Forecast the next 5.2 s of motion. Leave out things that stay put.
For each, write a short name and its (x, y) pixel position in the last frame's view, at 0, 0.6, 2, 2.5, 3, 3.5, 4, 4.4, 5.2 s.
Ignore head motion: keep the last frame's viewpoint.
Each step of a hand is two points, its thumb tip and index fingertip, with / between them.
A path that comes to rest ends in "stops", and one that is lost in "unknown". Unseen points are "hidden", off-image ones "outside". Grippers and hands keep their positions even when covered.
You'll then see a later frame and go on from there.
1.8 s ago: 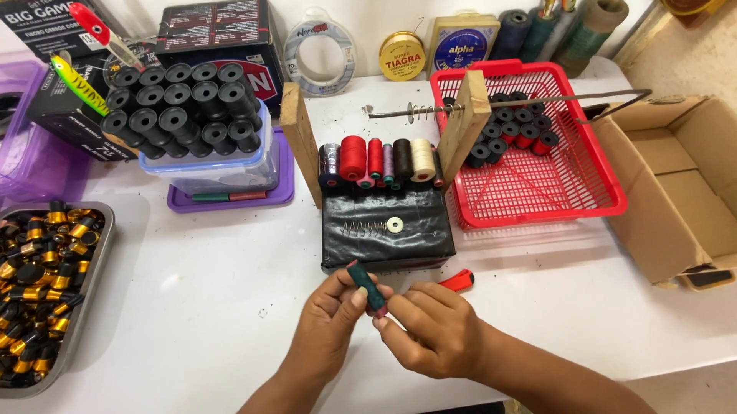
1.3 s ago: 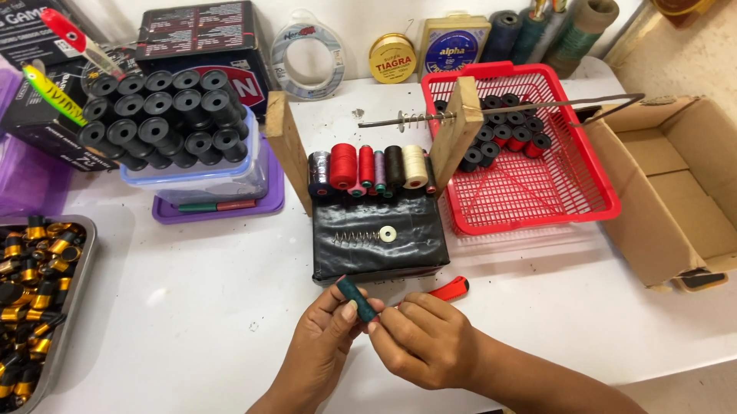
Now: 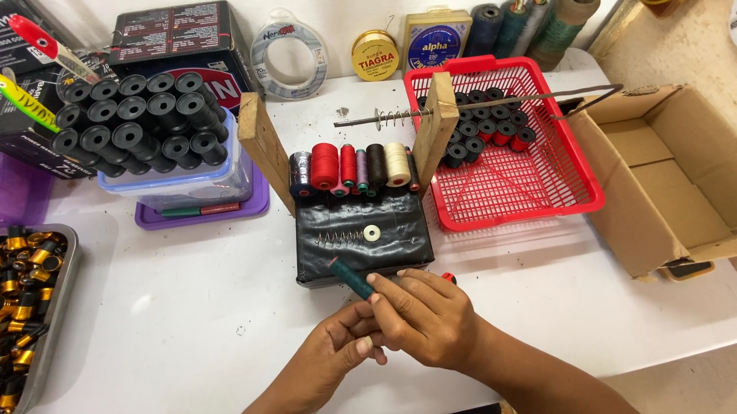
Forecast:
teal thread spool: (355, 281) (425, 203) (413, 153) (411, 151) (407, 154) (399, 157) stops
left hand: (369, 341)/(394, 308) (381, 349)/(408, 324) (405, 393)/(436, 366) (411, 396)/(440, 372) (412, 397)/(440, 373) (409, 389)/(436, 367) (407, 387)/(432, 365) (409, 397)/(434, 374) (408, 404)/(434, 381)
right hand: (369, 321)/(378, 305) (428, 225)/(437, 228) (410, 172)/(417, 175) (409, 170)/(415, 174) (408, 171)/(413, 177) (373, 263)/(381, 262) (391, 238)/(406, 248) (418, 189)/(433, 194) (418, 184)/(436, 188)

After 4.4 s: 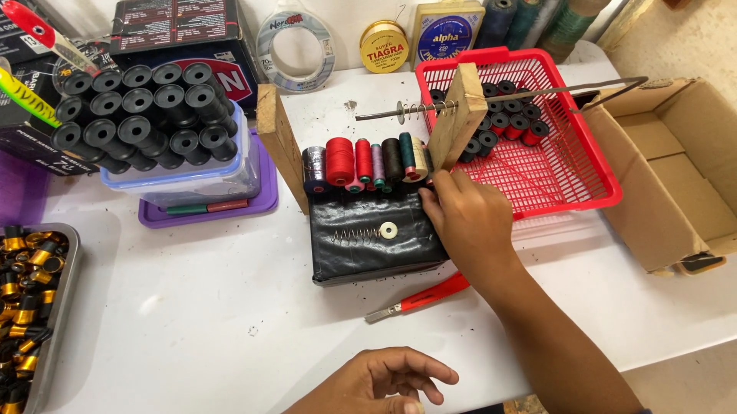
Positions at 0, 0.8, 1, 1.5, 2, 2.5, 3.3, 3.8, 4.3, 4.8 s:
dark gray thread spool with red core: (428, 164) (427, 167) (428, 170) (428, 176) (442, 195) (420, 213) (295, 306) (327, 320) (339, 327) (345, 335)
left hand: (426, 403)/(449, 377) (424, 410)/(449, 384) (425, 409)/(450, 382) (423, 408)/(448, 384) (424, 402)/(447, 380) (399, 371)/(414, 362) (312, 310)/(324, 302) (339, 321)/(352, 314) (350, 331)/(360, 324) (361, 337)/(369, 331)
right hand: (426, 187)/(442, 192) (426, 182)/(445, 185) (418, 186)/(443, 191) (432, 189)/(446, 202) (449, 205)/(465, 210) (430, 227)/(446, 234) (371, 276)/(392, 264) (394, 229)/(403, 229) (406, 224)/(416, 229) (428, 191)/(405, 124)

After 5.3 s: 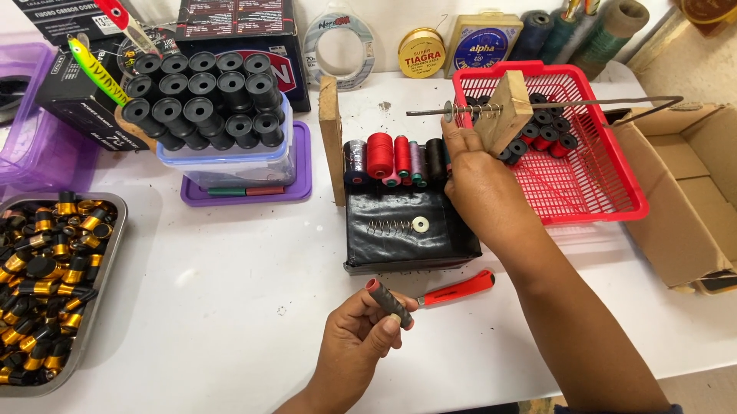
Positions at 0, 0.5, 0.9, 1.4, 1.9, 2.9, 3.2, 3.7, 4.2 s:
dark gray thread spool with red core: (389, 302) (389, 303) (391, 305) (393, 307) (339, 255) (433, 215) (437, 224) (416, 208) (425, 221)
left hand: (397, 317)/(402, 316) (398, 319)/(402, 317) (399, 319)/(404, 317) (402, 321)/(405, 322) (352, 270)/(357, 264) (428, 236)/(433, 225) (426, 242)/(430, 232) (403, 223)/(401, 197) (407, 223)/(411, 213)
right hand: (462, 182)/(448, 117) (443, 186)/(433, 146) (425, 200)/(409, 163) (424, 191)/(409, 162) (476, 193)/(471, 186) (449, 236)/(447, 228) (453, 234)/(452, 233) (440, 249)/(440, 252) (431, 261)/(431, 257)

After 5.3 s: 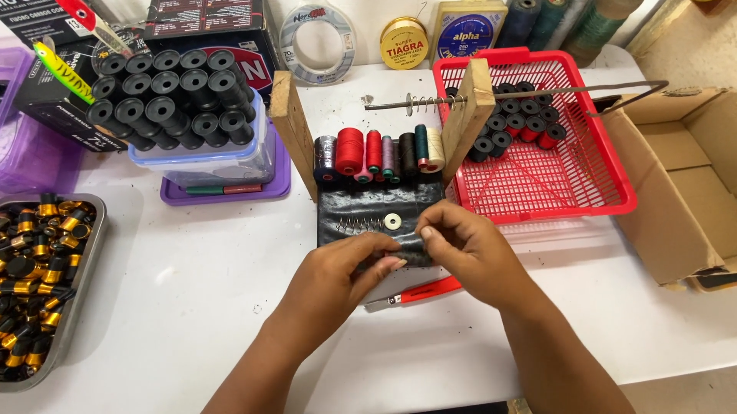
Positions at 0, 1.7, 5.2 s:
dark gray thread spool with red core: hidden (331, 111) (346, 101)
metal washer: (393, 221) (393, 221) (358, 165)
left hand: (394, 260)/(399, 248) (322, 116)/(312, 117) (363, 180)/(368, 167)
right hand: (426, 232)/(419, 233) (461, 206)/(458, 210) (301, 403)/(306, 394)

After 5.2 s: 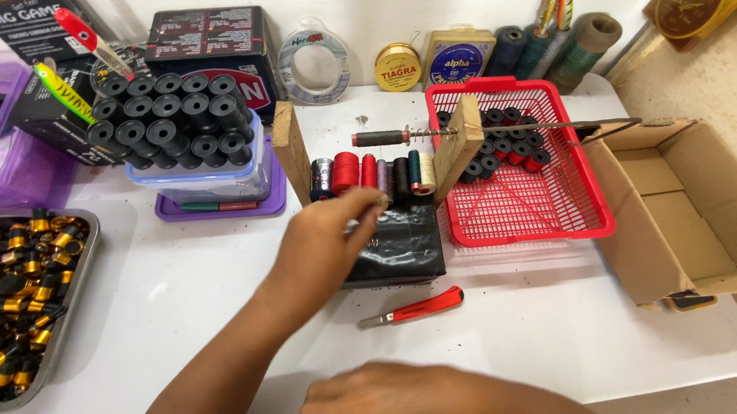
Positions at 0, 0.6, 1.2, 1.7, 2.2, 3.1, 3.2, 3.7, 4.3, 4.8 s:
metal washer: (381, 202) (364, 173) (365, 175) (368, 179) (368, 178) (341, 161) (344, 158) (354, 153) stops
bent metal crank rod: (507, 128) (507, 128) (507, 128) (507, 128) (507, 128) (507, 128) (507, 128) (507, 128) (512, 140) (505, 143)
left hand: (381, 213)/(384, 199) (361, 184)/(370, 161) (362, 191)/(370, 160) (365, 192)/(374, 167) (365, 194)/(375, 164) (334, 167)/(343, 149) (338, 167)/(342, 143) (351, 169)/(351, 138) (355, 173)/(348, 137) (355, 187)/(347, 136)
right hand: outside (643, 284)/(606, 236) (566, 270)/(544, 224) (557, 265)/(541, 218) (554, 262)/(541, 217) (582, 242)/(578, 192) (586, 235)/(582, 188) (624, 183)/(627, 164) (667, 120)/(651, 116) (637, 135)/(634, 135)

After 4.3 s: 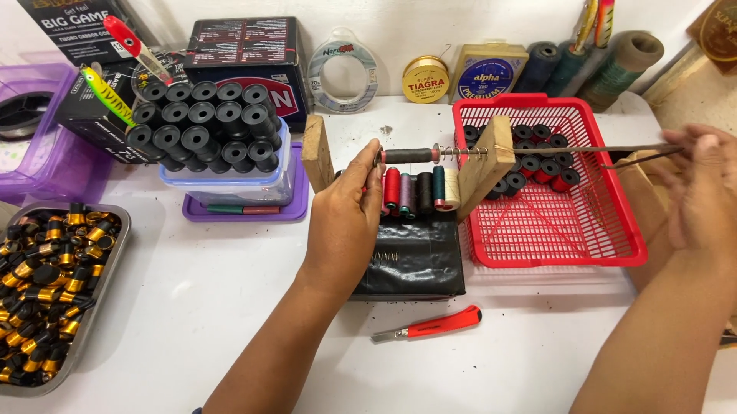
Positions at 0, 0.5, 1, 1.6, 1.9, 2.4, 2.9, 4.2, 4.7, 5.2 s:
metal coil spring: (383, 256) (383, 256) (383, 256) (383, 256) (383, 256) (383, 256) (383, 256) (361, 238) (342, 144) (346, 138)
bent metal crank rod: (539, 151) (531, 153) (533, 154) (540, 156) (538, 156) (518, 155) (499, 154) (510, 152) stops
left hand: (379, 176)/(375, 140) (378, 189)/(373, 138) (386, 189)/(373, 135) (378, 177)/(368, 138) (377, 178)/(371, 138) (383, 187)/(373, 137) (389, 189)/(375, 136) (362, 250)/(362, 232) (301, 136)/(322, 147) (300, 133)/(318, 148)
right hand: (709, 137)/(691, 132) (674, 151)/(671, 151) (667, 164)/(669, 154) (659, 167)/(651, 154) (663, 166)/(655, 156) (649, 166)/(642, 155) (624, 161)/(615, 150) (637, 159)/(629, 149) stops

